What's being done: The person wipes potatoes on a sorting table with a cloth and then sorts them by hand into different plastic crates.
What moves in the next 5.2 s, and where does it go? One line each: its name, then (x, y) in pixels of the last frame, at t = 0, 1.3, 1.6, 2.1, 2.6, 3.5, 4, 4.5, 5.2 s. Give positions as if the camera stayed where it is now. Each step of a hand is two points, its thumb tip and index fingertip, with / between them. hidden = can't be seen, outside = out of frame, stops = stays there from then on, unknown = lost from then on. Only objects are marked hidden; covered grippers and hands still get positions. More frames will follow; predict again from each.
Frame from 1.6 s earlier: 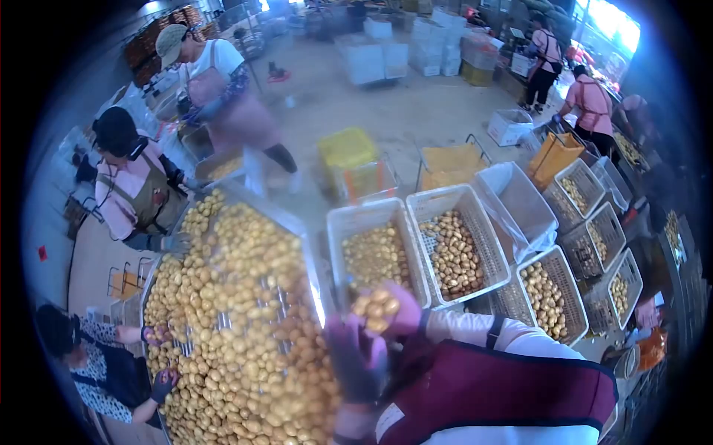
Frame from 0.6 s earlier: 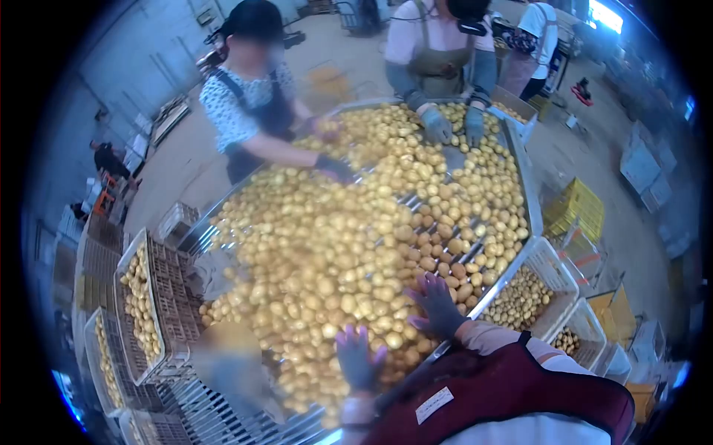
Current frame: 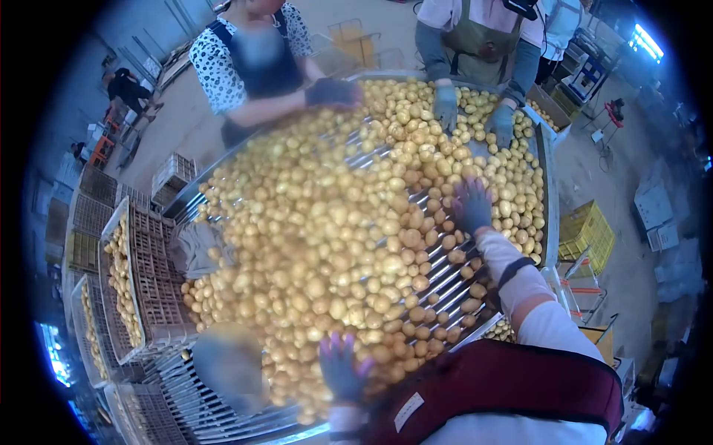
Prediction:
handful of small potatoes: hidden hidden hidden (387, 351) (396, 354) (375, 349) (376, 343) (374, 342) (358, 334)
left hand: (374, 358)/(352, 338) (377, 359)/(366, 341) (372, 339)/(392, 324) (382, 341)/(396, 329) (405, 357)/(401, 332) (372, 338)/(378, 330) (366, 328)/(383, 320) (362, 327)/(381, 320) (351, 322)/(356, 321)
right hand: (455, 203)/(458, 185) (396, 303)/(397, 289) (399, 317)/(397, 296) (457, 297)/(453, 287) (432, 320)/(429, 310) (449, 245)/(450, 232) (438, 227)/(438, 213) (407, 224)/(413, 218) (377, 232)/(376, 219)

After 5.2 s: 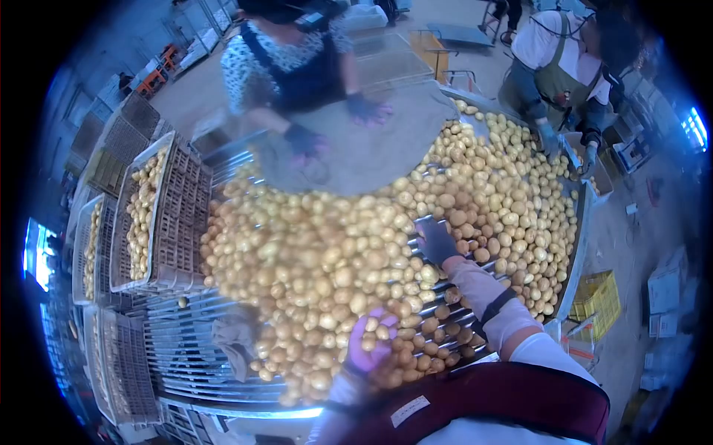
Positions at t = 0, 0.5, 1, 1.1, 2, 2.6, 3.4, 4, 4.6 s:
handful of small potatoes: (375, 333) (375, 335) (376, 335) (375, 337) (489, 370) (533, 356) hidden hidden hidden
handful of large potatoes: hidden hidden hidden hidden hidden hidden hidden (507, 214) (500, 190)
left hand: (371, 320)/(377, 320) (372, 321)/(380, 319) (365, 319)/(380, 314) (367, 318)/(376, 320) (502, 377)/(505, 358) (505, 383)/(523, 369) (390, 323)/(382, 301) (395, 315)/(385, 292) (387, 315)/(379, 295)
right hand: (417, 241)/(418, 229) (424, 268)/(428, 262) (418, 262)/(423, 248) (418, 268)/(423, 255) (500, 355)/(486, 348) (551, 347)/(546, 346) (513, 271)/(531, 258) (500, 218)/(506, 204) (497, 195)/(495, 189)

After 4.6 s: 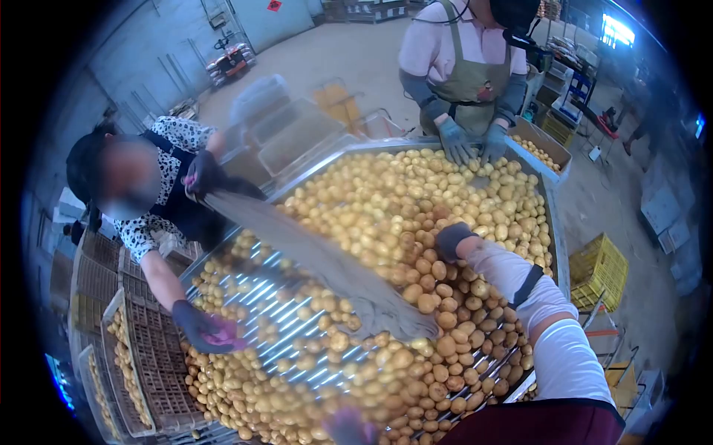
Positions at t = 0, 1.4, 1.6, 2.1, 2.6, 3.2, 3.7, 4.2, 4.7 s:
small crumpled grey cloth: outside outside outside outside outside outside (282, 404) outside outside
handful of large potatoes: (443, 246) (554, 404) (567, 432) outside hidden hidden hidden hidden hidden
left hand: (367, 417)/(352, 402) (371, 428)/(358, 416) (372, 431)/(361, 416) (374, 425)/(362, 414) outside outside (282, 407)/(277, 392) outside outside
right hand: (442, 255)/(438, 246) (583, 385)/(557, 383) (593, 420)/(574, 414) outside/(575, 444) (476, 421)/(492, 404) (452, 413)/(462, 394) (429, 441)/(441, 418) (455, 407)/(463, 389) (452, 411)/(459, 397)

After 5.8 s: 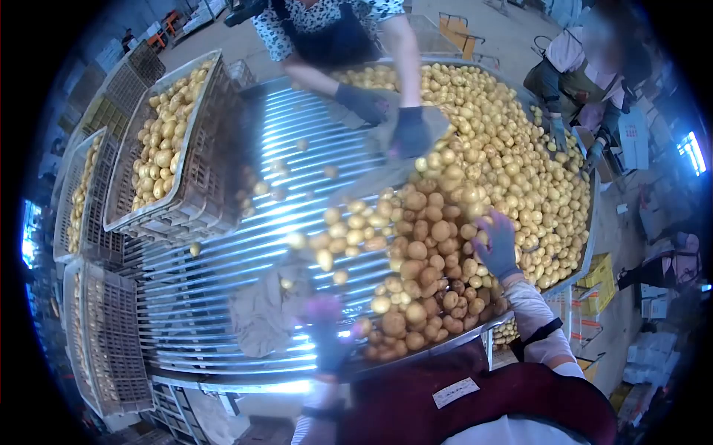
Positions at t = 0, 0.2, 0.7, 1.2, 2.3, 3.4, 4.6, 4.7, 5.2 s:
left hand: (351, 325)/(331, 303) (383, 325)/(372, 302) (388, 254)/(383, 233) (364, 293)/(373, 275) (332, 281)/(355, 272) (341, 280)/(363, 275) (340, 287)/(359, 277) (349, 285)/(363, 276) (342, 288)/(361, 276)
right hand: (470, 245)/(478, 222) (441, 244)/(446, 220) (387, 256)/(394, 232) (395, 271)/(399, 258) (430, 234)/(431, 213) (542, 261)/(546, 247) (443, 235)/(445, 219) (414, 263)/(410, 238) (390, 275)/(387, 246)

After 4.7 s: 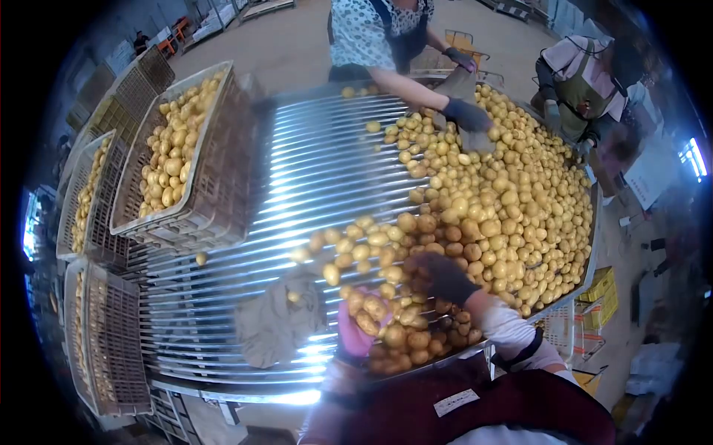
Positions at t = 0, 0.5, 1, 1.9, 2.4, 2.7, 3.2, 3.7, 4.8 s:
handful of oblong potatoes: (368, 311) (367, 314) (372, 315) (366, 314) (382, 308) (378, 309) (380, 309) (410, 308) (551, 410)
handful of round potatoes: hidden (402, 283) (484, 296) hidden hidden hidden hidden hidden hidden
left hand: (356, 300)/(370, 291) (349, 302)/(368, 291) (349, 302)/(370, 295) (346, 305)/(361, 293) (361, 296)/(380, 295) (354, 295)/(379, 291) (355, 292)/(380, 289) (392, 299)/(412, 288) (362, 306)/(344, 280)
right hand: (420, 279)/(416, 255) (396, 291)/(393, 262) (504, 273)/(478, 273) (551, 306)/(541, 297) (488, 292)/(503, 270) (509, 217)/(523, 199) (407, 243)/(407, 224) (439, 297)/(441, 273) (558, 402)/(558, 393)

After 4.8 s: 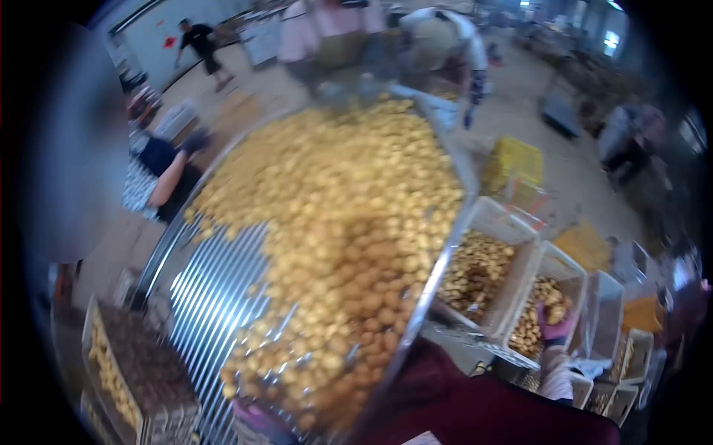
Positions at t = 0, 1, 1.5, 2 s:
handful of potatoes: hidden hidden (289, 321) (289, 360)
left hand: (263, 405)/(240, 396) (298, 365)/(270, 350) (291, 336)/(276, 323) (278, 361)/(270, 343)
right hand: (554, 296)/(547, 289) (290, 300)/(276, 286) (293, 309)/(286, 303) (292, 341)/(278, 337)

